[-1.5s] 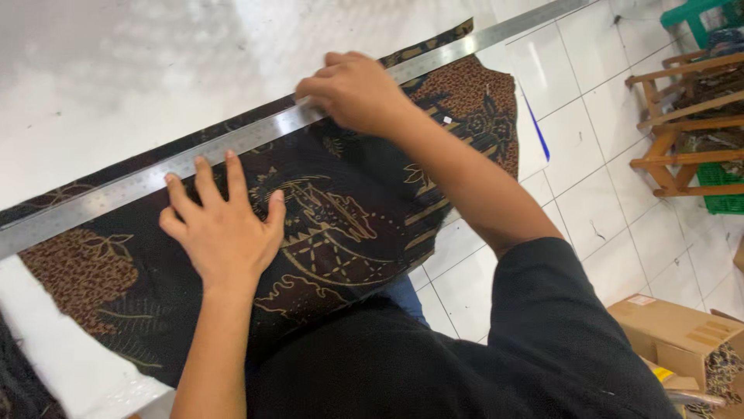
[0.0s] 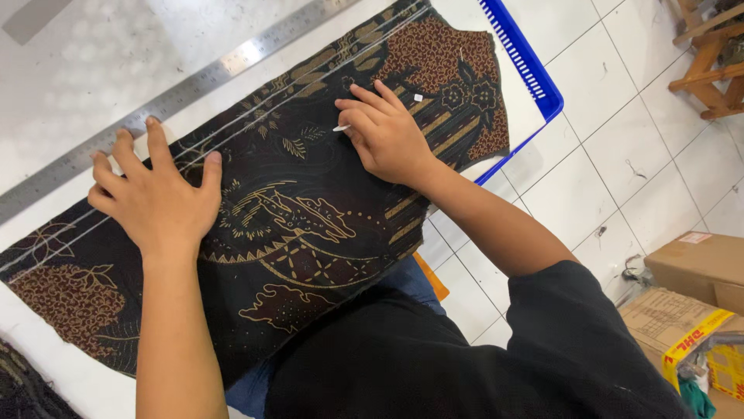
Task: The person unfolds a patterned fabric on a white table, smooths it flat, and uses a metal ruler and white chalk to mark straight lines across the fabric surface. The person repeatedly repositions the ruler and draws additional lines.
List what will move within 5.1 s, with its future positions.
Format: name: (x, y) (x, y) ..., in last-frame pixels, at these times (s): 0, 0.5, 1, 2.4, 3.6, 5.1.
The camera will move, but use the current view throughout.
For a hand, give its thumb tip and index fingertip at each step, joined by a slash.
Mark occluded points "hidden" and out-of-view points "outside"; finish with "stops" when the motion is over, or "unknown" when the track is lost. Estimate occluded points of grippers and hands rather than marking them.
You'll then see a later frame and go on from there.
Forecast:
long metal ruler: (221, 70) (221, 69) (265, 103) (265, 103) (265, 103) (278, 52)
white tailor's chalk: (342, 128) (351, 120) (308, 100) (230, 155) (242, 194) (276, 64)
left hand: (212, 158)/(150, 125) (203, 157)/(137, 126) (149, 175)/(120, 152) (133, 199)/(131, 226) (206, 197)/(142, 171) (279, 222)/(213, 178)
right hand: (349, 132)/(346, 124) (352, 123)/(351, 114) (297, 100)/(283, 68) (243, 167)/(234, 146) (261, 201)/(259, 185) (276, 68)/(274, 38)

